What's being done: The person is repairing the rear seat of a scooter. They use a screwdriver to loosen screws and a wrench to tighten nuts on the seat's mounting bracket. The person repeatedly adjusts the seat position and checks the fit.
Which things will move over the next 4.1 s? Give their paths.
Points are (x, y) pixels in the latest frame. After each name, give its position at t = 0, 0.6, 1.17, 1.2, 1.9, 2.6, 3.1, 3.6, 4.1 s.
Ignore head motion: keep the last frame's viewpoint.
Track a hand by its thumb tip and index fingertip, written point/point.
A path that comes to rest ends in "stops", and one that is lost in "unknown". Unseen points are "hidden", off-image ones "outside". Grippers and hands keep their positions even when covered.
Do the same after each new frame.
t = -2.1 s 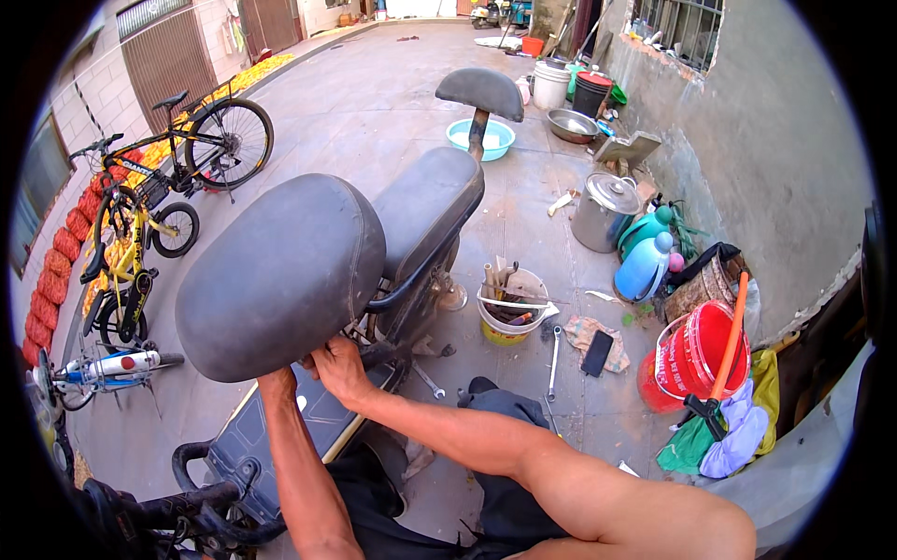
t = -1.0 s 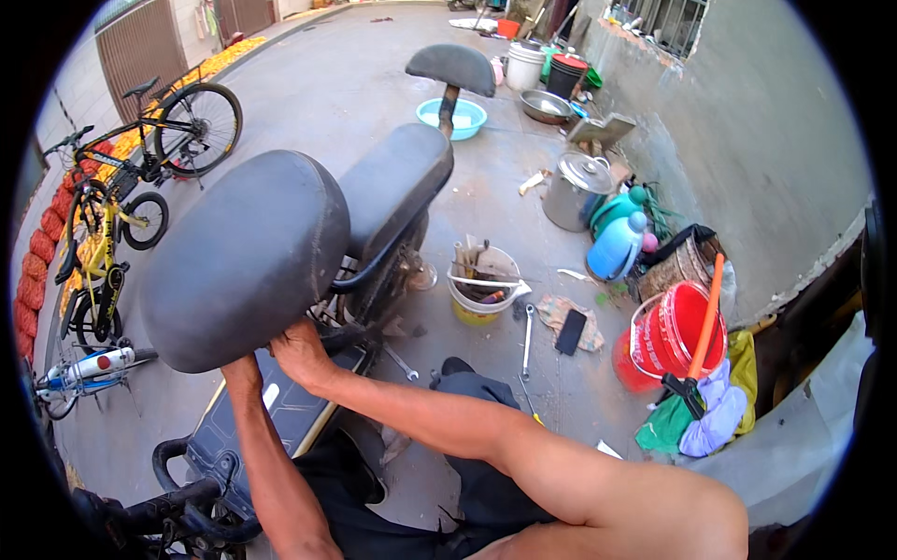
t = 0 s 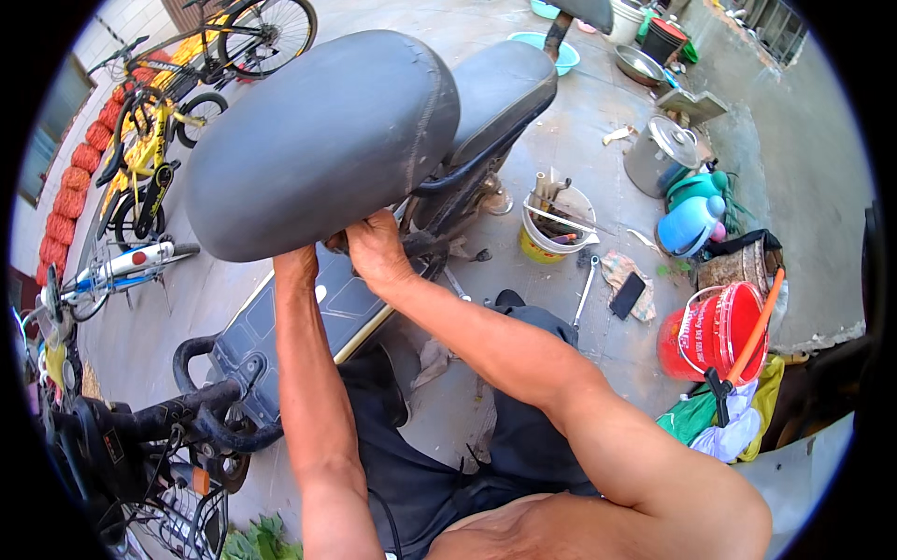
left hand: (292, 196)/(289, 188) (342, 237)/(331, 231) (310, 242)/(304, 241) (315, 242)/(310, 241) (316, 245)/(311, 236) (270, 240)/(263, 235) (274, 244)/(269, 232) (263, 241)/(265, 237) (260, 240)/(263, 237)
right hand: (338, 203)/(333, 221) (341, 195)/(331, 199) (329, 190)/(328, 202) (330, 188)/(329, 201) (333, 192)/(336, 200) (334, 187)/(337, 197) (334, 183)/(334, 196) (327, 187)/(332, 199) (323, 191)/(330, 203)

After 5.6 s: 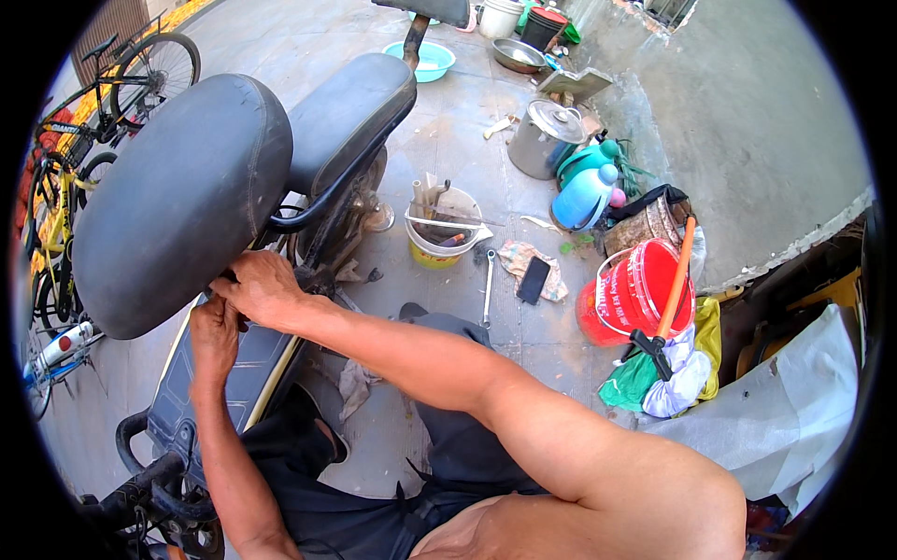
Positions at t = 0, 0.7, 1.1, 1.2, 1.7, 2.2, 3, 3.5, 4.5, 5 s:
rusty open-end wrench: hidden (253, 244) (255, 258) (241, 269) (238, 272) (235, 276) (223, 289) hidden hidden hidden
left hand: (227, 292)/(234, 307) (186, 260)/(176, 248) (180, 252)/(177, 236) (177, 256)/(175, 240) (164, 261)/(161, 243) (155, 263)/(149, 240) (150, 266)/(150, 241) (154, 268)/(159, 243) (151, 266)/(152, 242) (162, 265)/(158, 245)
right hand: (219, 277)/(228, 271) (253, 259)/(261, 263) (254, 276)/(261, 287) (244, 275)/(248, 284) (223, 273)/(217, 282) (217, 275)/(214, 284) (201, 284)/(204, 277) (190, 282)/(194, 283) (190, 285)/(199, 281) (196, 287)/(205, 292)

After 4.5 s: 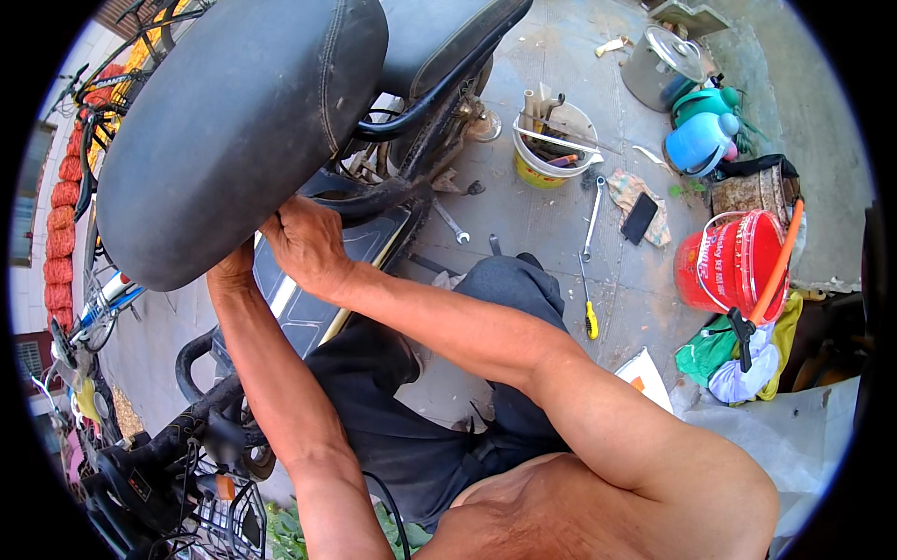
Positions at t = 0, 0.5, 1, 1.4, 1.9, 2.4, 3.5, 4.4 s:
rusty open-end wrench: hidden hidden hidden hidden hidden hidden (263, 238) (254, 200)
left hand: (207, 194)/(210, 166) (220, 190)/(217, 167) (231, 182)/(222, 162) (263, 179)/(237, 160) (254, 178)/(235, 165) (226, 190)/(220, 171) (90, 256)/(103, 212) (107, 254)/(109, 222)
right hand: (254, 211)/(267, 203) (261, 211)/(274, 216) (267, 210)/(273, 207) (281, 205)/(288, 197) (275, 203)/(286, 210) (276, 209)/(285, 207) (276, 256)/(284, 249) (268, 227)/(271, 203)

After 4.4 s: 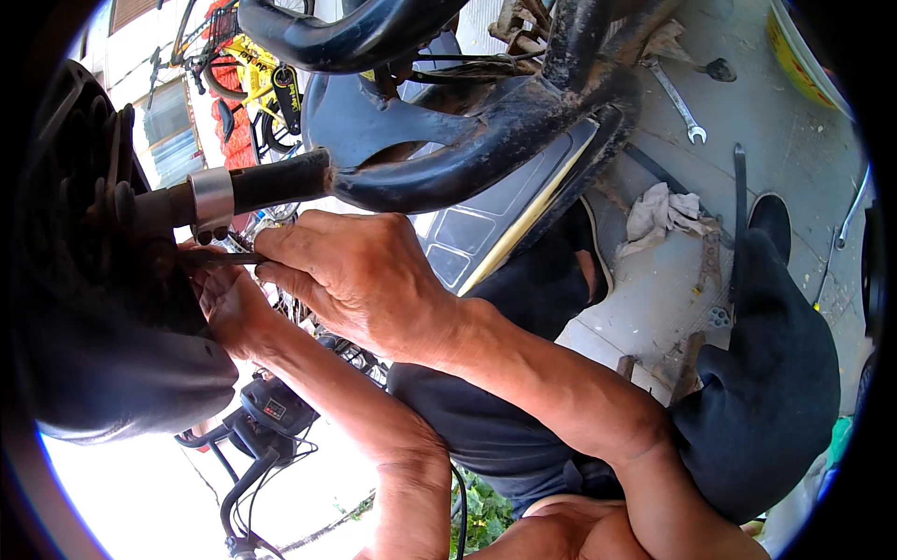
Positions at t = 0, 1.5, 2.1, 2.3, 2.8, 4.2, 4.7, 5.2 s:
rusty open-end wrench: (235, 258) (228, 254) (223, 260) (211, 260) (212, 251) hidden hidden hidden
left hand: (182, 290)/(169, 265) (192, 295)/(183, 260) (200, 265)/(197, 221) (197, 271)/(188, 225) (176, 294)/(154, 232) (232, 228)/(215, 207) (261, 171)/(229, 157) (260, 181)/(224, 167)
right hand: (280, 272)/(266, 240) (281, 275)/(274, 238) (271, 271)/(298, 256) (263, 269)/(284, 259) (280, 252)/(296, 249) (255, 225)/(261, 205) (297, 162)/(310, 144) (309, 164)/(322, 155)

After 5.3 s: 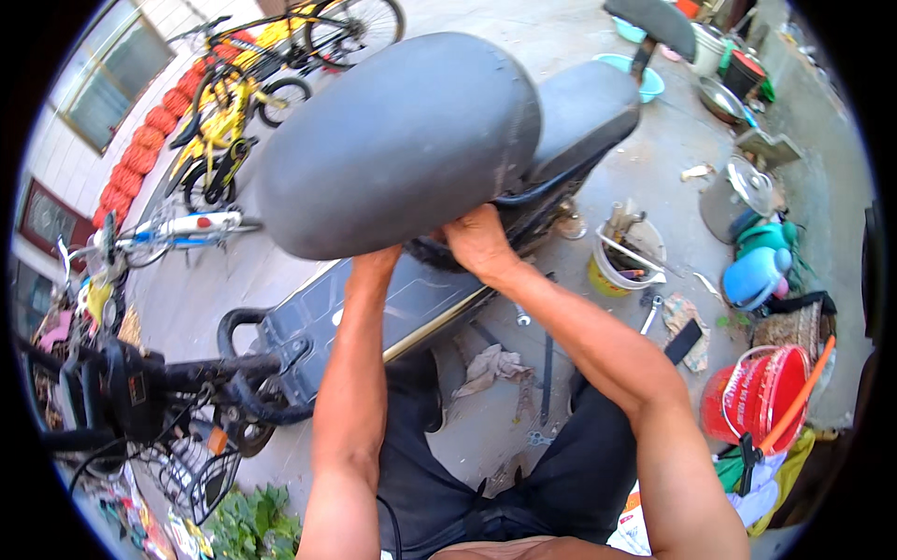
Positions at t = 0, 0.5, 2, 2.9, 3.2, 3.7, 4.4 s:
left hand: (410, 197)/(394, 173) (404, 206)/(389, 183) (414, 200)/(402, 180) (424, 197)/(416, 183) (420, 196)/(413, 183) (424, 197)/(415, 181) (422, 198)/(405, 178)
right hand: (438, 208)/(437, 213) (459, 195)/(460, 193) (444, 218)/(446, 210) (445, 212)/(440, 227) (445, 207)/(439, 223) (445, 204)/(441, 215) (447, 197)/(442, 192)

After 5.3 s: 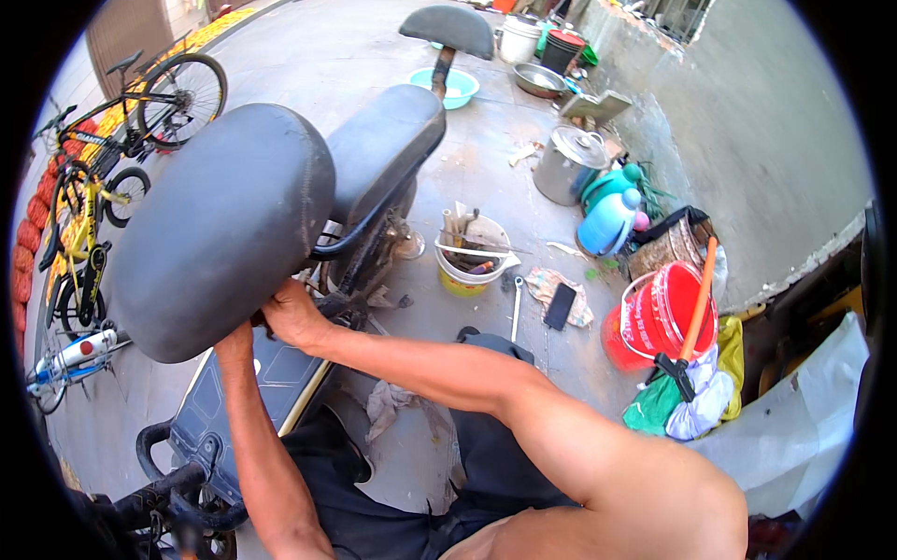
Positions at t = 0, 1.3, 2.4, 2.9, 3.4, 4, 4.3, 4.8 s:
rusty open-end wrench: hidden hidden (385, 321) (372, 348) (324, 277) (295, 286) hidden hidden
left hand: (239, 292)/(222, 279) (236, 288)/(217, 273) (207, 268)/(199, 255) (216, 269)/(208, 252) (231, 273)/(210, 254) (235, 278)/(216, 262) (234, 280)/(220, 267) (237, 286)/(228, 278)
right hand: (249, 290)/(247, 292) (237, 291)/(237, 292) (363, 311)/(371, 308) (383, 328)/(383, 322) (348, 282)/(335, 269) (288, 293)/(284, 302) (282, 288)/(278, 294) (271, 295)/(265, 298)

